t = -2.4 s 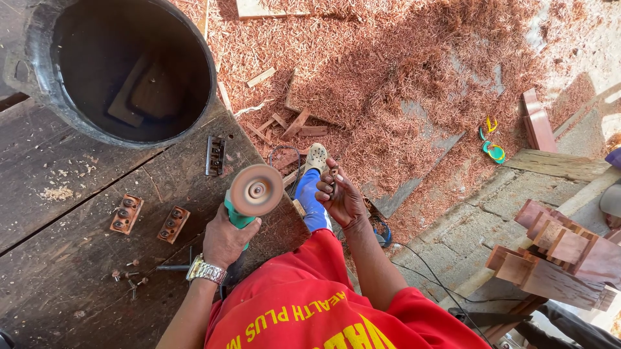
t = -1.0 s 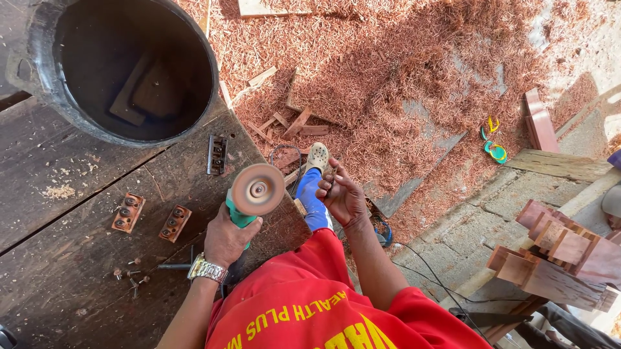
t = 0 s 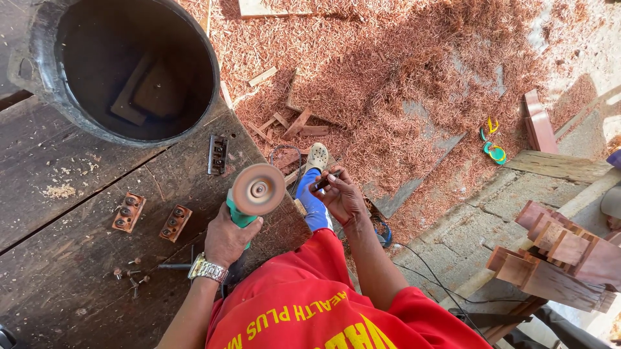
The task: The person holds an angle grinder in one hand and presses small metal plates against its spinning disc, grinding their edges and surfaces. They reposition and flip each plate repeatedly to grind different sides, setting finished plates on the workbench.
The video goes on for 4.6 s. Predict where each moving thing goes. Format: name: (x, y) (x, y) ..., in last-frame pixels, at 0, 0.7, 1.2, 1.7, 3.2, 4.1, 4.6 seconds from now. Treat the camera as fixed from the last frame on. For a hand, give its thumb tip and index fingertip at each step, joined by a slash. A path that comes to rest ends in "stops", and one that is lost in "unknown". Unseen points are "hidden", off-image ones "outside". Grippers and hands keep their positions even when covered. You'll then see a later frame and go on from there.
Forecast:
small slotted metal plate: (325, 181) (325, 179) (327, 178) (327, 178) (279, 223) (295, 202) (280, 196)
right hand: (331, 176)/(333, 171) (328, 178)/(331, 168) (329, 178)/(333, 168) (330, 177)/(334, 165) (284, 242)/(284, 206) (288, 222)/(304, 185) (274, 220)/(292, 178)

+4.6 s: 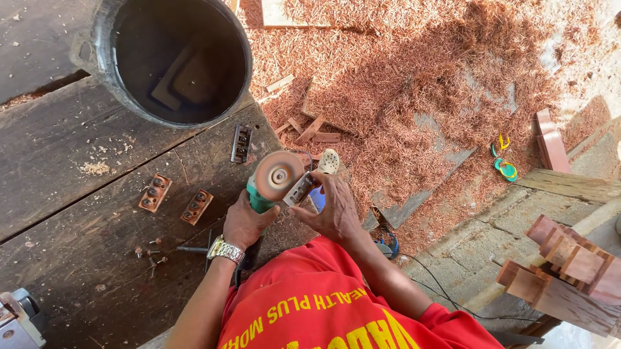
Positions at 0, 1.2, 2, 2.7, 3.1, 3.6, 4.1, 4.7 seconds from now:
small slotted metal plate: (299, 189) (294, 189) (295, 187) (298, 182) (300, 178) (304, 174) (308, 171) (312, 168)
right hand: (292, 212)/(312, 173) (286, 212)/(306, 172) (289, 210)/(308, 171) (290, 205)/(312, 166) (292, 200)/(313, 164) (295, 194)/(318, 162) (298, 189)/(321, 158) (301, 185)/(325, 157)

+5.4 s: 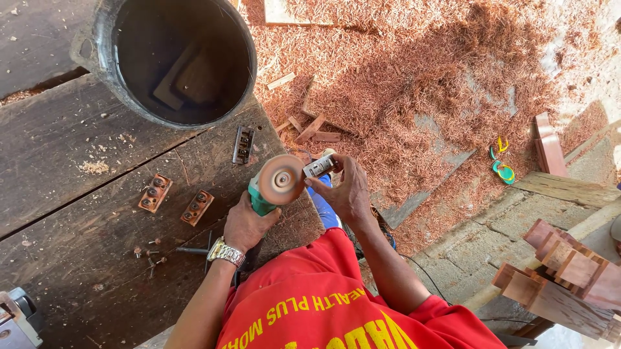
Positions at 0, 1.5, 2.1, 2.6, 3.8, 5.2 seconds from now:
small slotted metal plate: (319, 167) (295, 188) (295, 188) (298, 185) (308, 173) (343, 168)
right hand: (307, 183)/(333, 159) (290, 213)/(309, 172) (289, 212)/(309, 171) (291, 209)/(312, 169) (299, 195)/(322, 162) (353, 171)/(336, 163)

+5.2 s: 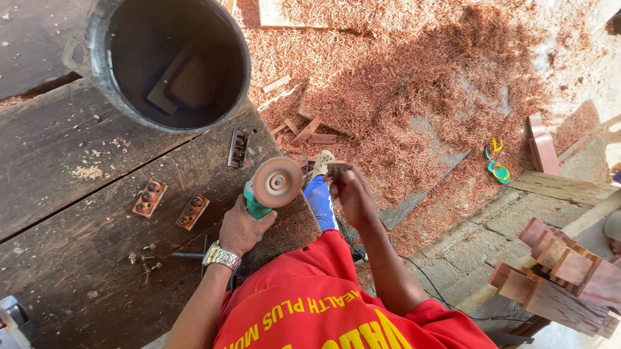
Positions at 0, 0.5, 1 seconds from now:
small slotted metal plate: (339, 170) (350, 178) (350, 179)
right hand: (349, 173)/(332, 165) (370, 176)/(345, 183) (366, 176)/(343, 172)

